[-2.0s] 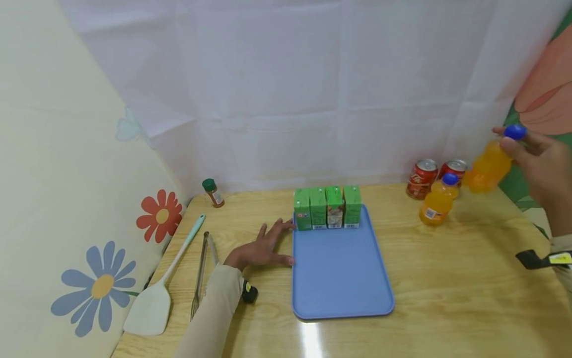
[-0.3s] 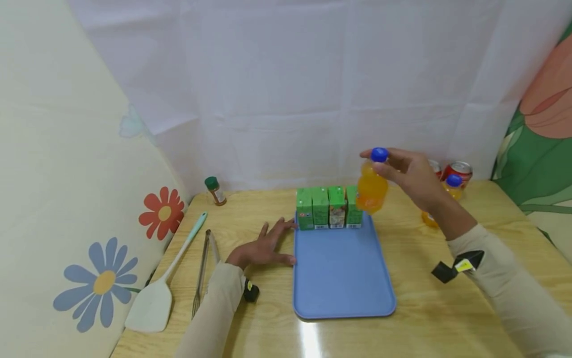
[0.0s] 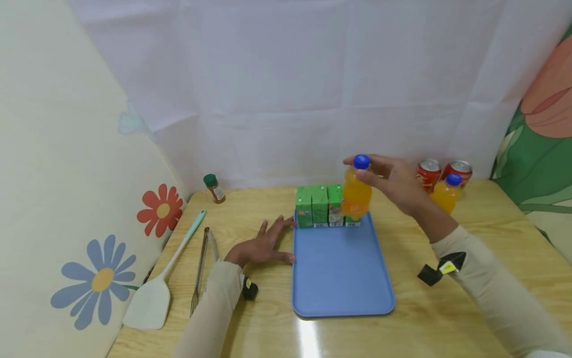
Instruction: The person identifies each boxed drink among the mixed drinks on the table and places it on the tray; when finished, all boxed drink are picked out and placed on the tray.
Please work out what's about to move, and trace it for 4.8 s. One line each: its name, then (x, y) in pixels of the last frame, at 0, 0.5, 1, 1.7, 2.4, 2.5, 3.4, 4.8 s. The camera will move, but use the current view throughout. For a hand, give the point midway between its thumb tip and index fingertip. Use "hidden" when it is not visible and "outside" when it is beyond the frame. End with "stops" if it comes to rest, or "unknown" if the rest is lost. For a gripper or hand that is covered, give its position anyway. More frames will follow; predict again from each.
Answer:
orange juice bottle with blue cap: (357, 191) (330, 209) (314, 224) stops
right hand: (333, 169) (304, 188) (287, 204) (285, 207) (303, 191) (311, 186) (392, 150) (422, 182)

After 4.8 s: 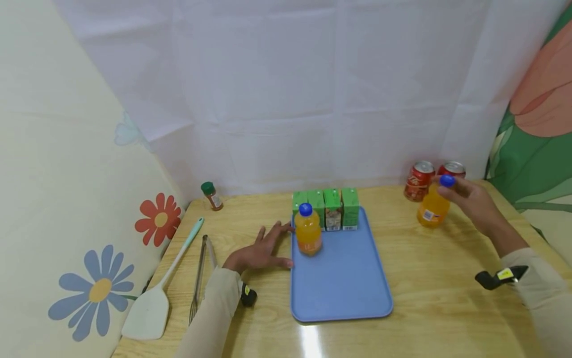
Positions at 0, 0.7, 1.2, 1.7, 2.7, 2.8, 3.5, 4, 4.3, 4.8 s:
orange juice bottle with blue cap: (435, 204) (434, 203) (423, 195) (399, 193) (347, 222) (346, 224) (343, 229) stops
right hand: (416, 183) (418, 182) (408, 174) (380, 172) (323, 200) (321, 203) (318, 211) (321, 207) (329, 198) (365, 167)

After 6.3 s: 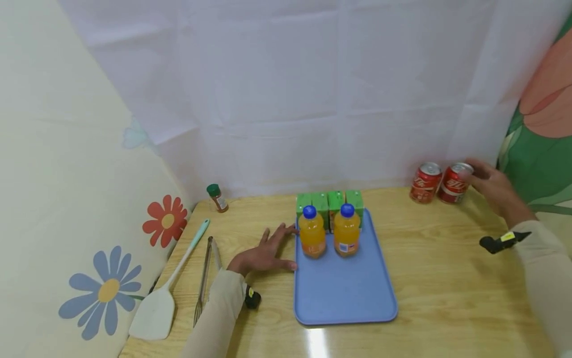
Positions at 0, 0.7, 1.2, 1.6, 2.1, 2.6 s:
red cola can: hidden (455, 183) (455, 182) (457, 182) (467, 167) (449, 152)

